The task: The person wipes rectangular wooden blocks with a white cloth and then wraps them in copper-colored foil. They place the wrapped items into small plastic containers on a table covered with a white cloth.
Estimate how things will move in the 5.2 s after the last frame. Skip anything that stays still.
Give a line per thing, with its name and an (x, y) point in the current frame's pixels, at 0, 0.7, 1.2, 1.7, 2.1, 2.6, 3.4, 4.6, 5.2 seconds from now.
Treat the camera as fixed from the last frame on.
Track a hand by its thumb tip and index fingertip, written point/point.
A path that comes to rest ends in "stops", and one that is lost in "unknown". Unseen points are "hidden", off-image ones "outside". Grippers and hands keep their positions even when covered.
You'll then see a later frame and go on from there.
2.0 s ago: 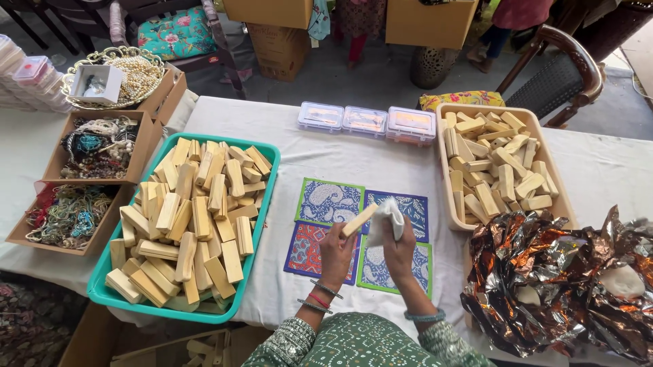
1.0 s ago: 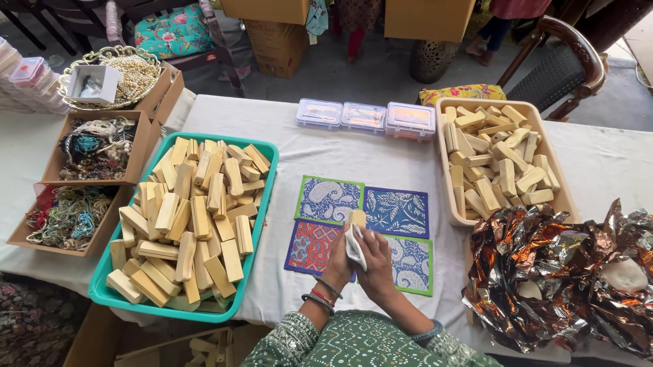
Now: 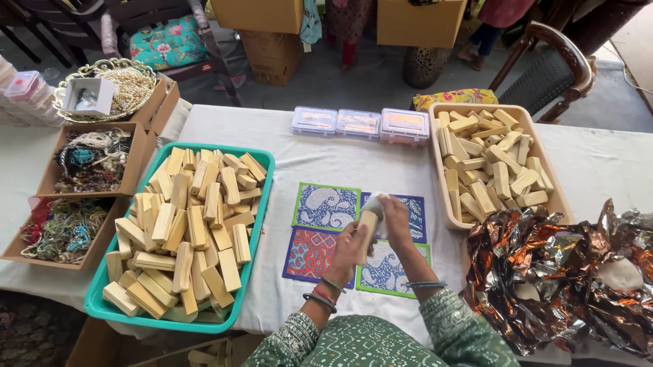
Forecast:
white cloth: (375, 205) (351, 250) (353, 205) (355, 237) (346, 240) (355, 214) (351, 208) (373, 232) (380, 249)
rectangular wooden block: (365, 234) (345, 220) (352, 240) (335, 222) (342, 223) (345, 233) (351, 238) (362, 222) (354, 259)
left hand: (368, 227)/(370, 225) (335, 214)/(351, 221) (340, 222)/(359, 222) (325, 216)/(337, 211) (331, 222)/(349, 224) (339, 219)/(353, 223) (340, 222)/(358, 231) (356, 234)/(354, 225) (343, 257)/(339, 251)
right hand: (376, 199)/(371, 203) (357, 265)/(351, 253) (354, 215)/(352, 203) (350, 243)/(350, 235) (347, 258)/(348, 241) (358, 222)/(358, 218) (356, 216)/(352, 206) (363, 242)/(367, 232) (374, 246)/(372, 244)

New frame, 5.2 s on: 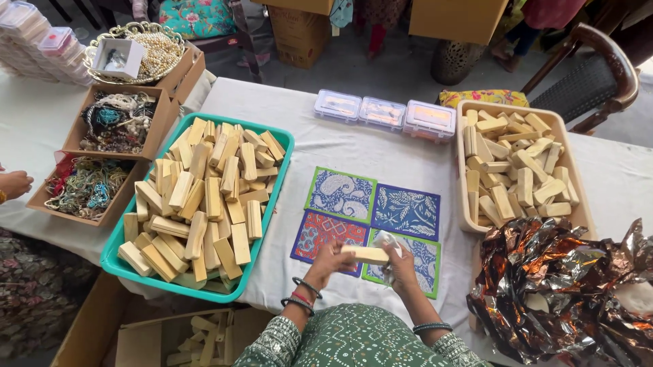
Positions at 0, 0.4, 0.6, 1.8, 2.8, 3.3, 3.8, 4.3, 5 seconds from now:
white cloth: (390, 248) (416, 271) (427, 280) (446, 276) (360, 234) (390, 213) (376, 225) (368, 238) (354, 239)
rectangular wooden block: (364, 254) (343, 227) stops
rectangular wooden block: (254, 219) (254, 219) (254, 219) (256, 220) (369, 221) (372, 228) (369, 229) (365, 226) (356, 223)
left hand: (352, 251)/(349, 245) (342, 237)/(336, 235) (340, 238)/(334, 233) (268, 224)/(258, 216) (356, 219)/(366, 217) (380, 241)/(372, 216) (376, 238)/(360, 204) (357, 218)/(368, 214) (337, 216)/(360, 225)
right hand: (385, 244)/(383, 242) (418, 260)/(417, 258) (429, 272)/(427, 271) (443, 272)/(449, 273) (366, 250)/(362, 233) (392, 228)/(395, 213) (385, 238)/(380, 223) (367, 254)/(366, 238) (354, 247)/(352, 233)

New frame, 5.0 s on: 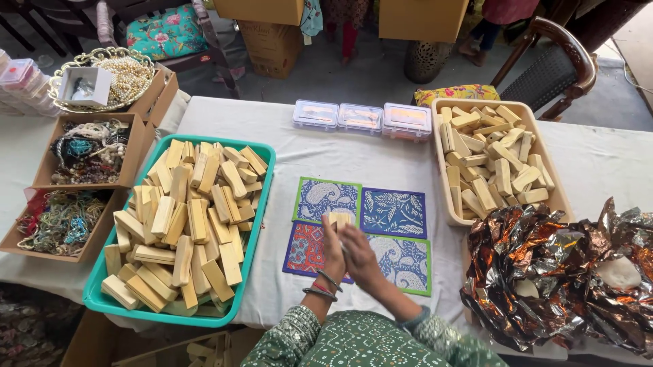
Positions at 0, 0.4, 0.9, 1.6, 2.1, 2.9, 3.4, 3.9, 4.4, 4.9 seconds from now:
white cloth: (342, 241) (360, 211) (345, 249) (363, 206) (365, 223) (392, 213) (386, 233) (401, 215) (372, 243) (403, 206)
rectangular wooden block: (343, 224) (358, 234) (343, 220) (361, 226) (359, 231) (373, 231) (373, 225) (379, 225) (362, 220) (392, 227)
left hand: (324, 219)/(348, 225) (357, 223)/(364, 239) (333, 210)/(342, 211) (373, 234)/(346, 198) (370, 242)/(352, 199) (374, 233)/(369, 226) (369, 232)/(366, 222) (377, 239)/(378, 238) (356, 234)/(363, 233) (380, 240)/(385, 245)
right hand: (344, 249)/(340, 235) (362, 211)/(358, 205) (351, 252)/(342, 234) (364, 205)/(359, 210) (367, 229)/(362, 221) (393, 207)/(390, 212) (398, 210)/(388, 214) (394, 219)/(403, 206) (377, 253)/(373, 236) (393, 212)/(396, 194)

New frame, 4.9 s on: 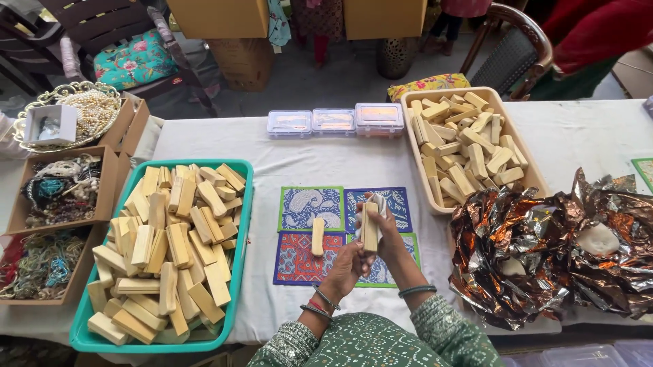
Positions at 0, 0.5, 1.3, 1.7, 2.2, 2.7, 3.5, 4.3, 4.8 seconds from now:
white cloth: (377, 205) (374, 213) (372, 225) (335, 241) (342, 244) (337, 222) (346, 247) (328, 211) (404, 260)
rectangular wooden block: (369, 227) (355, 235) (348, 231) (345, 224) (321, 231) (338, 238) (322, 234) (332, 233) (339, 233)
left hand: (359, 241)/(365, 246) (351, 232)/(362, 241) (351, 241)/(346, 225) (343, 240)/(334, 225) (312, 226)/(326, 218) (324, 232)/(337, 249) (306, 222)/(317, 224) (320, 223)/(327, 216) (345, 240)/(325, 224)
right hand: (367, 213)/(369, 194) (375, 198)/(368, 210) (370, 217)/(367, 205) (347, 248)/(336, 240) (349, 252)/(341, 240) (345, 223)/(339, 216) (350, 255)/(342, 242) (332, 221)/(326, 206) (399, 253)/(398, 241)

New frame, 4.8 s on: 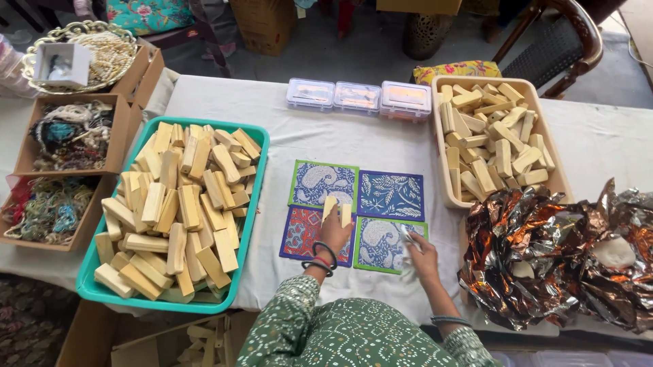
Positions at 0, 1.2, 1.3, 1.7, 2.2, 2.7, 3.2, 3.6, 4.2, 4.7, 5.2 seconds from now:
white cloth: (409, 250) (407, 233) (415, 231) (420, 247) (417, 252) stops
copper and silver foil sheet: hidden hidden hidden hidden (540, 245) (546, 233) (565, 242) (571, 246) (420, 201) (348, 223) (307, 224)
left hand: (353, 223)/(333, 205) (340, 262)/(344, 256) (339, 260)/(343, 254) (338, 257)/(342, 252) (334, 255)/(339, 250) (334, 255)/(339, 250) (341, 254)/(342, 250) (461, 253)/(459, 230) (394, 194)/(417, 201) (335, 220)/(340, 210) (282, 224)/(291, 221)
right hand: (406, 242)/(406, 231) (413, 249)/(411, 230) (420, 246)/(416, 230) (425, 273)/(434, 260) (556, 237)/(551, 241) (541, 247)/(555, 231) (587, 244)/(588, 238) (599, 238)/(595, 235) (444, 248)/(446, 240) (367, 254)/(373, 226) (320, 264)/(316, 251)

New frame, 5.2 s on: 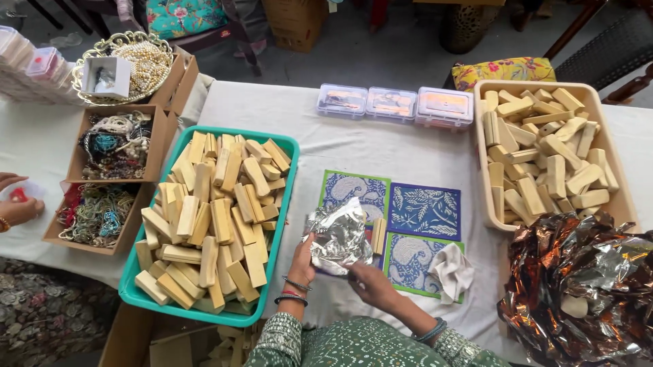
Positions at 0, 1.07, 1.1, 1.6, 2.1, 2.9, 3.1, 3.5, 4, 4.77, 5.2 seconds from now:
rectangular wooden block: hidden hidden hidden (355, 204) (343, 209) (338, 202) (343, 204) (343, 204) (343, 204) (339, 211) (338, 208)
rectangular wooden block: (379, 236) (379, 236) (379, 236) (379, 236) (379, 232) (380, 226) (380, 225) (387, 233) (390, 245) (395, 265) (395, 265)
copper and silver foil sheet: (339, 236) (345, 252) (348, 252) (345, 232) (349, 220) (343, 223) (346, 222) (349, 231) stops
left hand: (313, 234)/(323, 230) (318, 239)/(327, 230) (321, 237)/(331, 229) (327, 215)/(331, 217) (332, 211)/(331, 213) (328, 246)/(330, 223) (333, 244)/(331, 223) (348, 266)/(350, 241) (342, 266)/(346, 242) (342, 267)/(343, 247) (341, 265)/(342, 246)
right hand: (350, 280)/(347, 267) (377, 223)/(384, 212) (382, 222)/(387, 212) (354, 214)/(359, 192) (352, 215)/(350, 205) (350, 210)/(348, 195) (370, 224)/(383, 207) (378, 237)/(389, 222) (372, 230)/(380, 215) (349, 219)/(344, 204) (346, 208)/(344, 192)

